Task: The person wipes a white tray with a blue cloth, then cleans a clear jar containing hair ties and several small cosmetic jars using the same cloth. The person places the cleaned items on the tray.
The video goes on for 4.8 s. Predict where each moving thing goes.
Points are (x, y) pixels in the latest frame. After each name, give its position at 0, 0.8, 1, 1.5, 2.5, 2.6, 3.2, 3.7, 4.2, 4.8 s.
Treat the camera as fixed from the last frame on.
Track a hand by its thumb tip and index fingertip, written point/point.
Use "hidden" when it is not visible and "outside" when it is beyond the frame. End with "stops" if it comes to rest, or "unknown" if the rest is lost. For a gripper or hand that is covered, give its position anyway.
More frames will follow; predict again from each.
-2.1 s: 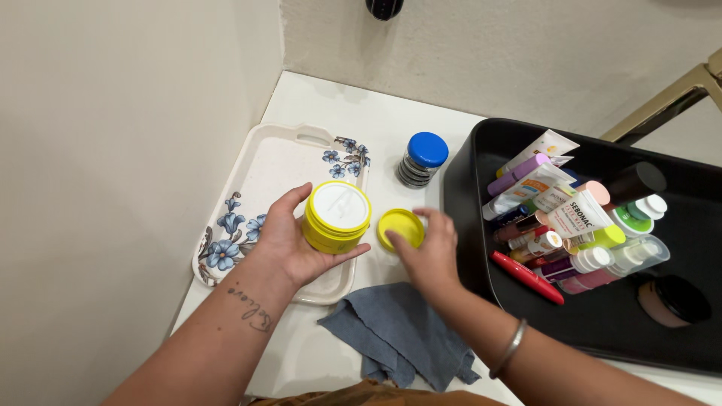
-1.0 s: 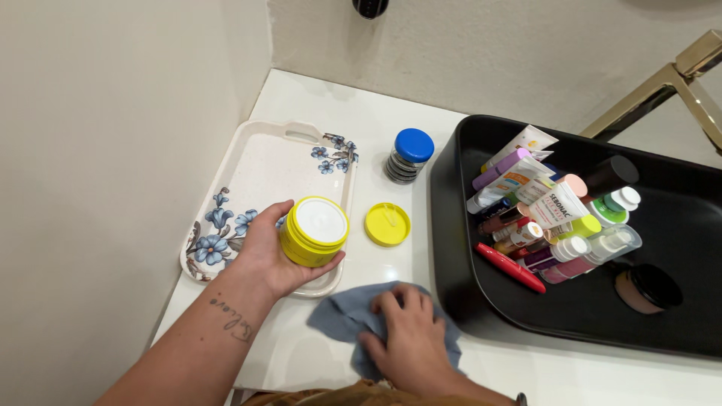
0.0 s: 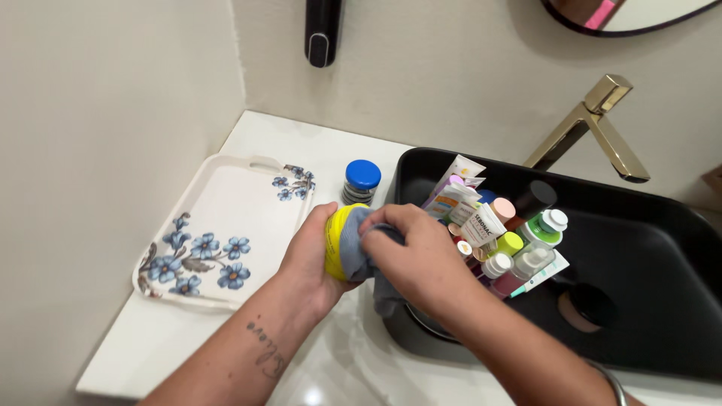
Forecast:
yellow cosmetic jar: (340, 241) (375, 278) (351, 283) (374, 283) (389, 287) (380, 290) (420, 234) (401, 211) (408, 220) (417, 225)
blue cloth: (367, 250) (421, 259) (419, 298) (428, 294) (433, 289) (425, 296) (434, 280) (435, 258) (436, 270) (452, 279)
left hand: (332, 204)/(363, 214) (362, 227)/(393, 238) (358, 230)/(391, 243) (361, 228)/(395, 239) (372, 220)/(405, 225) (370, 218)/(401, 226) (409, 196)/(390, 194) (448, 225)/(370, 176) (435, 250)/(370, 178) (437, 259)/(374, 192)
right hand: (369, 236)/(370, 230) (405, 263)/(398, 252) (411, 317)/(402, 310) (406, 244)/(388, 231) (398, 216)/(389, 200) (391, 235)/(376, 222) (458, 229)/(419, 221) (452, 200)/(421, 196) (455, 210)/(426, 203) (463, 216)/(431, 207)

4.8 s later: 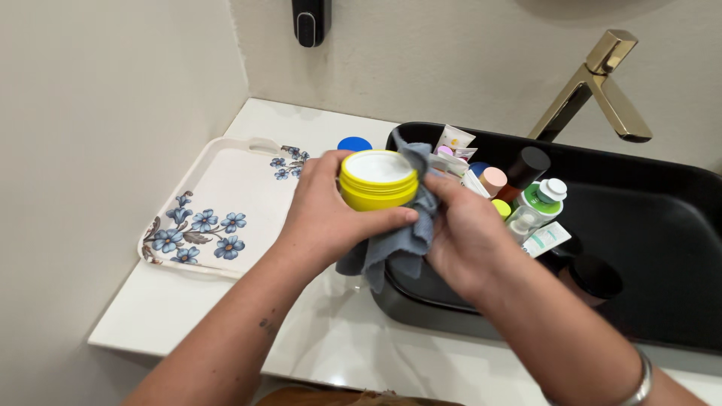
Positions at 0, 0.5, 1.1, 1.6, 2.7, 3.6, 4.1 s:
yellow cosmetic jar: (378, 183) (370, 193) (347, 250) stops
yellow jar lid: (322, 209) (322, 209) (322, 209) (322, 209) (334, 200) (319, 177) (344, 195)
blue cloth: (406, 229) (398, 234) (360, 278) (387, 295) (393, 301) (418, 277) (369, 190)
left hand: (405, 218)/(346, 158) (392, 224)/(353, 163) (346, 277)/(341, 229) (347, 228)/(350, 206) (344, 243)/(346, 234) (328, 189)/(320, 184) (338, 165)/(363, 171)
right hand: (430, 175)/(401, 169) (419, 182)/(398, 180) (374, 266)/(381, 261) (408, 259)/(406, 268) (400, 271)/(410, 260) (433, 224)/(433, 223) (375, 175)/(377, 146)

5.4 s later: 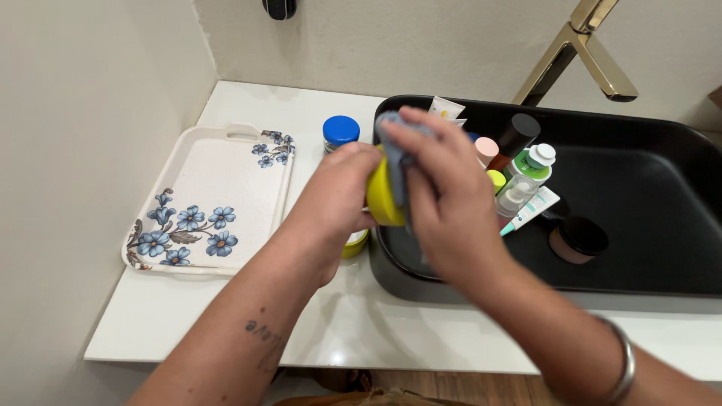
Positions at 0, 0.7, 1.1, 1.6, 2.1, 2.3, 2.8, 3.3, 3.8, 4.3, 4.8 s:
yellow jar lid: (384, 193) (386, 172) (391, 180) (390, 193) (403, 189) (397, 190) (405, 184) (405, 180) (400, 161) (359, 194) (348, 190)
blue cloth: (397, 158) (410, 197) (421, 178) (419, 194) (426, 209) (423, 200) (431, 192) (424, 206) (416, 253) (405, 234) (379, 214)
left hand: (369, 151)/(389, 156) (377, 159)/(393, 165) (396, 156)/(405, 163) (397, 151)/(409, 168) (401, 156)/(416, 174) (403, 150)/(415, 166) (407, 149)/(420, 165) (407, 158)/(418, 165) (402, 153)/(411, 143) (336, 143)/(379, 161) (331, 134)/(387, 152)
right hand: (417, 173)/(395, 135) (384, 210)/(394, 125) (377, 227)/(397, 121) (376, 248)/(397, 138) (380, 241)/(411, 137) (371, 248)/(408, 133) (379, 236)/(414, 129) (373, 231)/(416, 128) (405, 189)/(394, 166) (390, 226)/(377, 175) (367, 210)/(358, 192)

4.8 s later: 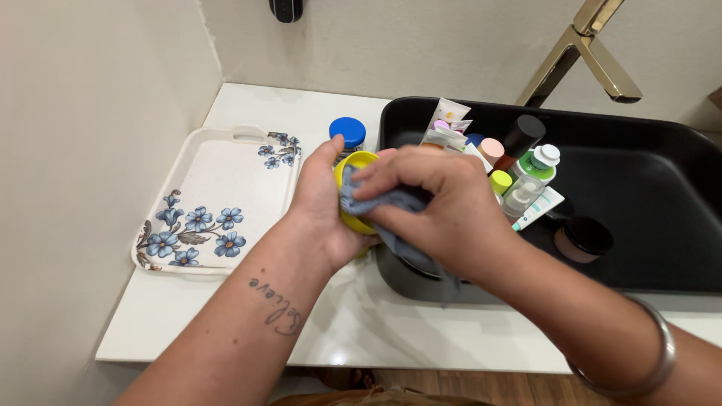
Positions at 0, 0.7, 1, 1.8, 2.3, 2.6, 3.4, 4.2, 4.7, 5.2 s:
yellow cosmetic jar: (354, 235) (354, 235) (354, 235) (354, 235) (354, 235) (352, 245) (370, 197) (409, 151) (408, 147) (395, 157)
yellow jar lid: (355, 192) (359, 184) (362, 167) (320, 170) (294, 226) (369, 215) (423, 205) (428, 123) (426, 128) (415, 148)
blue cloth: (389, 214) (399, 201) (398, 228) (355, 221) (361, 297) stops
left hand: (339, 137)/(393, 155) (346, 125)/(374, 141) (349, 129)/(378, 146) (305, 140)/(339, 151) (267, 205)/(302, 202) (332, 203)/(345, 205) (374, 237)/(338, 170) (382, 116)/(421, 129) (385, 105)/(412, 126) (375, 112)/(400, 136)
right hand: (377, 211)/(368, 193) (372, 166)/(376, 152) (373, 214)/(378, 197) (340, 220)/(336, 201) (302, 274)/(328, 204) (354, 237)/(388, 182) (419, 238)/(420, 154) (445, 172)/(401, 92) (431, 164)/(414, 96) (436, 163)/(444, 118)

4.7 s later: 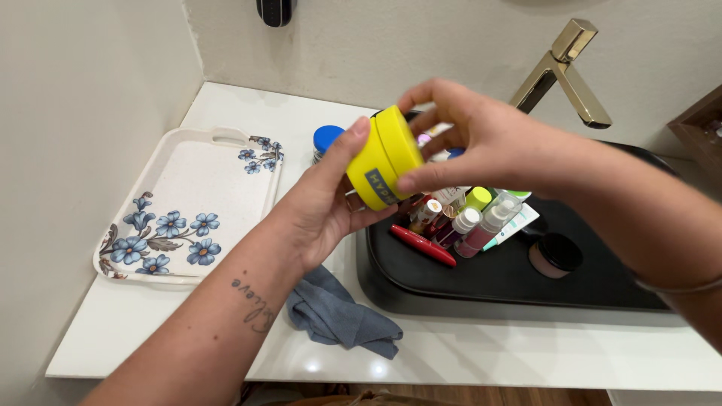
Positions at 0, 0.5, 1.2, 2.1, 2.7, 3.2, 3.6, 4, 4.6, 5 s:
yellow cosmetic jar: (376, 170) (361, 180) (234, 199) (312, 195) (341, 171) (293, 176) (199, 101) (245, 88) (257, 112) (224, 105)
yellow jar lid: (399, 147) (389, 164) (304, 173) (308, 193) (320, 147) (328, 178) (274, 109) (308, 89) (310, 106) (280, 103)
blue cloth: (338, 315) (338, 315) (338, 315) (313, 146) (365, 163) (349, 182) (310, 151) (337, 156) (352, 137) (313, 141)
left hand: (360, 122)/(387, 142) (349, 128)/(376, 150) (249, 156)/(282, 160) (284, 150)/(326, 189) (297, 143)/(350, 153) (305, 137)/(344, 176) (251, 112)/(302, 112) (294, 95)/(323, 118) (324, 140)/(308, 110) (325, 143)/(294, 98)
right hand: (402, 183)/(390, 113) (408, 180)/(419, 135) (338, 157)/(338, 179) (325, 199)/(299, 157) (375, 188)/(365, 138) (308, 99)/(292, 126) (351, 102)/(321, 110) (391, 65)/(332, 88) (397, 60)/(337, 90) (374, 88)/(329, 91)

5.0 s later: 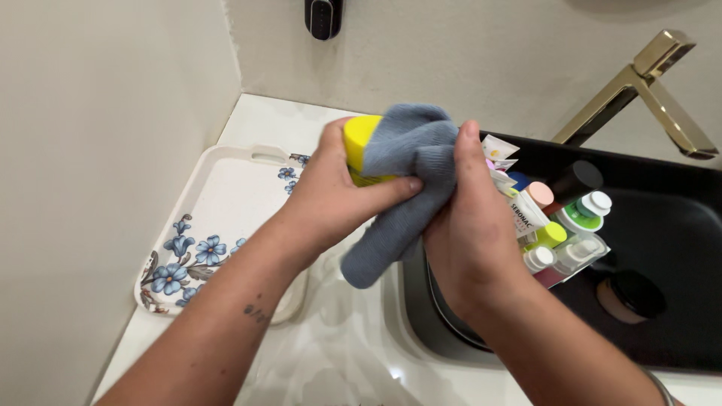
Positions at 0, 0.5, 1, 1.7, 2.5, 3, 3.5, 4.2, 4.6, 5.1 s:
yellow cosmetic jar: (363, 169) (357, 176) (409, 178) (389, 209) (401, 222) (374, 210) (385, 206) (390, 200) stops
yellow jar lid: (363, 133) (357, 145) (418, 144) (390, 179) (394, 203) (384, 198) (391, 193) (392, 189) stops
blue cloth: (408, 180) (404, 195) (397, 257) (420, 196) (413, 178) (460, 277) (630, 342) outside outside outside
small white-capped cosmetic jar: (594, 204) (594, 204) (594, 204) (594, 204) (594, 204) (594, 204) (594, 204) (594, 204) (634, 203) (699, 201)
left hand: (417, 180)/(373, 125) (401, 182)/(342, 129) (450, 197)/(395, 118) (432, 243)/(345, 131) (433, 253)/(365, 144) (398, 231)/(361, 178) (402, 224)/(373, 192) (516, 128)/(522, 99) (628, 205)/(634, 184) (718, 223)/(696, 184)
right hand: (480, 122)/(420, 122) (430, 157)/(409, 142) (436, 163)/(389, 150) (411, 203)/(411, 174) (405, 185)/(410, 164) (472, 251)/(466, 252) (655, 282)/(624, 299) outside outside outside

